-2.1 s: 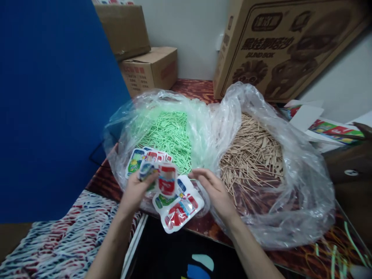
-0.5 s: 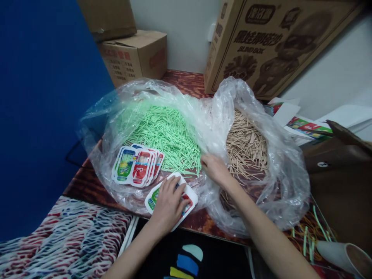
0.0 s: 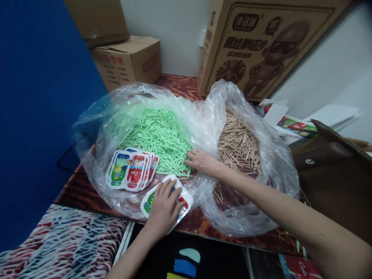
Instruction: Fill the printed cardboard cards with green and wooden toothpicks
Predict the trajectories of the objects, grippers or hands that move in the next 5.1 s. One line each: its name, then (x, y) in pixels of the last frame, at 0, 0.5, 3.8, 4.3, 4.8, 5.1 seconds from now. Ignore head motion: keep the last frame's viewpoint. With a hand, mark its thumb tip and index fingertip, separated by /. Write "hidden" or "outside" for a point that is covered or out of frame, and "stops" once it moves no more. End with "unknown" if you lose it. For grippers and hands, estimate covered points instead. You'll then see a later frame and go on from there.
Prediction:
right hand: (190, 166)/(188, 166) (186, 156)/(187, 159) (191, 186)/(188, 188) (187, 186)/(180, 182) (187, 182)/(185, 185) (191, 169)/(192, 172)

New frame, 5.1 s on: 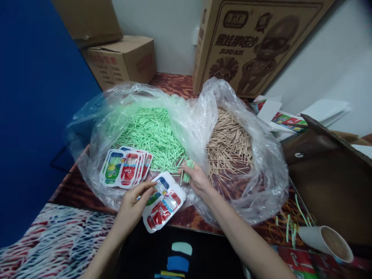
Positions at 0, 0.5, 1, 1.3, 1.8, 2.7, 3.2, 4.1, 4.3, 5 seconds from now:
printed soda-design card pouch: (162, 201) (162, 201) (161, 198) (160, 198) (159, 200) (151, 194) (151, 195) (158, 198) (159, 199) (167, 201)
bunch of green toothpicks: (188, 171) (185, 175) (185, 179) (185, 179) (184, 179) (184, 178) (184, 178) (184, 165) (186, 170) (187, 179)
left hand: (154, 189)/(157, 185) (160, 192)/(164, 188) (154, 184)/(154, 181) (153, 185)/(156, 185) (153, 186)/(152, 189) (143, 183)/(141, 187) (143, 183)/(141, 183) (151, 187)/(154, 185) (150, 188)/(154, 187) (157, 190)/(160, 190)
right hand: (182, 165)/(183, 168) (180, 175)/(178, 178) (179, 179)/(176, 181) (180, 180)/(176, 181) (179, 180)/(176, 178) (179, 178)/(175, 179) (179, 178)/(176, 178) (180, 165)/(176, 165) (180, 171)/(176, 171) (181, 179)/(175, 178)

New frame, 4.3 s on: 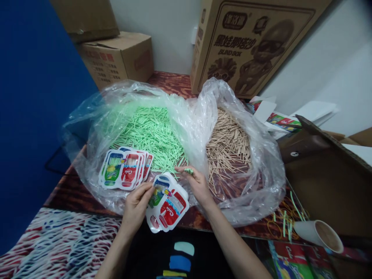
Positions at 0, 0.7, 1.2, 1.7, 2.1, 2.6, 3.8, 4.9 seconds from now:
printed soda-design card pouch: (167, 201) (174, 202) (176, 204) (181, 206) (181, 209) (187, 206) (196, 197) (212, 187)
bunch of green toothpicks: (189, 170) (190, 179) (191, 181) (192, 181) (196, 178) (193, 171) hidden hidden
left hand: (154, 189)/(157, 188) (161, 191)/(163, 191) (163, 192)/(165, 192) (167, 193)/(171, 193) (169, 193)/(172, 194) (175, 189)/(178, 189) (200, 192)/(196, 194) (220, 183)/(214, 187)
right hand: (183, 171)/(179, 171) (184, 179)/(178, 178) (185, 181)/(179, 181) (186, 182)/(180, 181) (190, 177)/(186, 177) (187, 172)/(180, 173) (203, 182)/(206, 193) (232, 157)/(230, 160)

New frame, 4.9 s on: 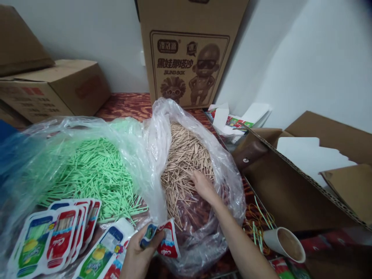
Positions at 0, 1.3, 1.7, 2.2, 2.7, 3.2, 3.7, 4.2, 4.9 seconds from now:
printed soda-design card pouch: (159, 239) (149, 254) (153, 259) (128, 259) (135, 260) (129, 264) (127, 267) (125, 268) (129, 268)
bunch of wooden toothpicks: hidden (182, 218) (180, 222) (171, 228) (168, 233) (165, 235) (163, 236) (164, 237) (163, 228)
left hand: (165, 232)/(164, 234) (152, 250)/(154, 237) (155, 259)/(158, 247) (130, 259)/(131, 245) (137, 263)/(138, 249) (131, 266)/(132, 254) (126, 270)/(127, 262) (126, 270)/(128, 262) (129, 271)/(131, 260)
right hand: (193, 177)/(191, 181) (180, 216)/(176, 215) (179, 216)/(173, 216) (167, 228)/(161, 228) (165, 233)/(157, 232) (161, 234)/(152, 234) (159, 237)/(151, 236) (160, 238)/(152, 237) (189, 193)/(185, 193)

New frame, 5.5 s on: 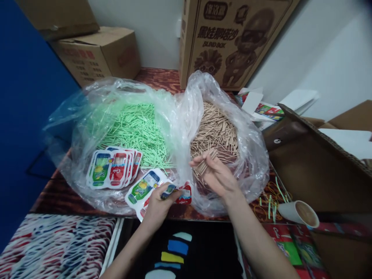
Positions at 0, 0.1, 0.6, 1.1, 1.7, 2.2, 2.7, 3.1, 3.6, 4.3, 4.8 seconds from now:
printed soda-design card pouch: (177, 193) (179, 194) (176, 191) (173, 189) (139, 187) (106, 167) stops
bunch of wooden toothpicks: (204, 163) (199, 164) (190, 177) hidden hidden hidden hidden hidden hidden hidden hidden
bunch of green toothpicks: hidden hidden hidden hidden hidden hidden hidden hidden hidden (173, 156) (170, 149)
left hand: (182, 191)/(179, 196) (183, 192)/(180, 196) (181, 192)/(182, 191) (175, 187)/(178, 183) (136, 181)/(137, 181) (101, 154)/(93, 149) (158, 187)/(162, 181) (157, 187)/(161, 181) (152, 153)/(155, 149) (152, 128)/(159, 129) (164, 138)/(167, 134)
right hand: (206, 154)/(203, 159) (201, 155)/(196, 161) (183, 178)/(179, 182) (187, 178)/(181, 181) (171, 177)/(161, 172) (176, 155)/(172, 154) (155, 157)/(161, 154) (161, 155)/(162, 157) (165, 150)/(169, 156) (167, 149)/(170, 152) (167, 147)/(166, 149)

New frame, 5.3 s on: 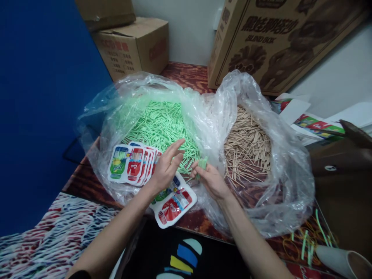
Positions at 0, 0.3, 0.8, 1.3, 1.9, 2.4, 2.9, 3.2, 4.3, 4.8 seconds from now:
printed soda-design card pouch: (172, 201) (172, 201) (172, 200) (170, 200) (167, 197) (168, 197) (176, 203) (180, 206) (186, 199) (187, 196)
bunch of green toothpicks: (201, 167) (201, 180) (197, 185) (197, 185) (198, 185) (198, 172) (199, 159) (196, 166) hidden hidden
left hand: (183, 156)/(188, 145) (178, 174)/(183, 170) (173, 185)/(177, 179) (171, 185)/(167, 178) (164, 182)/(167, 181) (161, 183)/(167, 175) (167, 185)/(171, 183) (178, 188)/(182, 189) (173, 185)/(174, 185) (174, 185)/(176, 184)
right hand: (194, 168)/(193, 169) (194, 179)/(191, 181) (191, 183)/(187, 185) (191, 184)/(188, 187) (192, 184)/(188, 186) (195, 170)/(192, 172) (195, 160)/(192, 163) (194, 158)/(192, 158) (187, 191)/(176, 183) (191, 190)/(185, 191)

